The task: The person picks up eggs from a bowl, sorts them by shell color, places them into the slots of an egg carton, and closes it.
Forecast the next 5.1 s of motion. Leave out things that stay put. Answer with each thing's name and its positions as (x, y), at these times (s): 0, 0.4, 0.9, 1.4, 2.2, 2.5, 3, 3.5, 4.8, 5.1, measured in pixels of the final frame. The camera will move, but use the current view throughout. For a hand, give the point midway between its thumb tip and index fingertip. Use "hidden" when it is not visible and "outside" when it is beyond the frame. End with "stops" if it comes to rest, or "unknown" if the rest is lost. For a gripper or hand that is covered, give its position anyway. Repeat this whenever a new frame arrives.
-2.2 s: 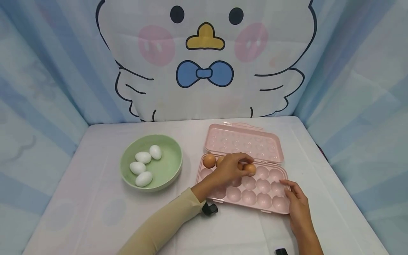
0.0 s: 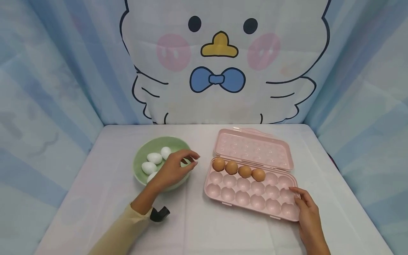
white egg: (166, 152) (166, 153) (167, 154) (167, 153) (170, 152) (175, 152) (189, 158) (212, 168) (216, 176) (217, 176)
left hand: (200, 160) (183, 158) (170, 153) (171, 153) (174, 152) (179, 153) (193, 159) (215, 169) (220, 175) (220, 173)

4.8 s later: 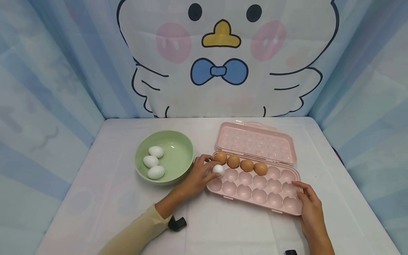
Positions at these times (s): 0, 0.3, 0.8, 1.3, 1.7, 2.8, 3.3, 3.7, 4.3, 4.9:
white egg: (156, 152) (156, 152) (156, 152) (156, 152) (156, 152) (156, 152) (156, 152) (158, 151) (161, 150) (169, 150)
left hand: (222, 169) (221, 168) (222, 169) (217, 166) (212, 168) (168, 150) (162, 146) (163, 147) (164, 150) (173, 149)

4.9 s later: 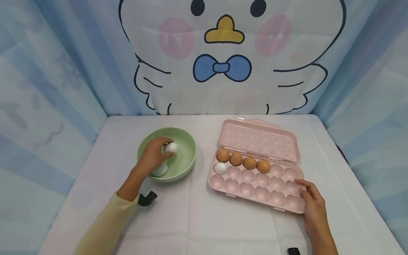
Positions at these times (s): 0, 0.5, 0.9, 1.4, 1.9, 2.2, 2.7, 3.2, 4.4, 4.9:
white egg: (171, 148) (180, 144) (201, 147) (223, 160) (231, 167) (233, 167) (235, 171) stops
left hand: (176, 147) (185, 142) (205, 147) (226, 161) (233, 167) (235, 167) (237, 171) (237, 171) (230, 166) (219, 163)

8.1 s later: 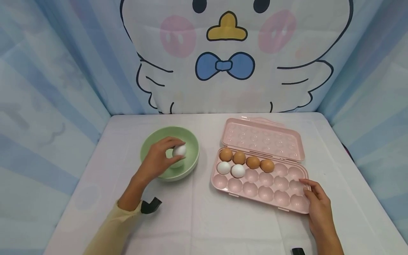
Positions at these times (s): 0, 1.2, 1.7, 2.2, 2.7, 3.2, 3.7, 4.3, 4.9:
white egg: (179, 150) (230, 157) (246, 163) (254, 169) (253, 172) stops
left hand: (186, 151) (235, 156) (249, 162) (258, 170) (259, 173) (258, 175) (258, 173) (256, 169) (243, 164)

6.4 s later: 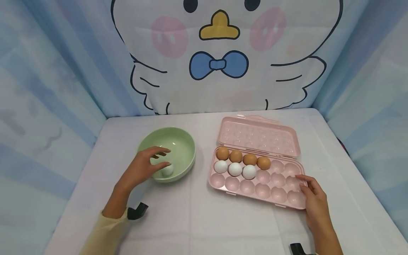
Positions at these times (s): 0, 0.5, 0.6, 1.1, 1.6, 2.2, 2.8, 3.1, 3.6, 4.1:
white egg: (167, 169) (167, 169) (167, 169) (166, 167) (169, 158) (187, 151) (225, 158) (245, 166) (265, 171) (266, 175)
left hand: (172, 158) (173, 164) (174, 164) (172, 166) (174, 157) (191, 150) (228, 158) (247, 165) (267, 170) (268, 176)

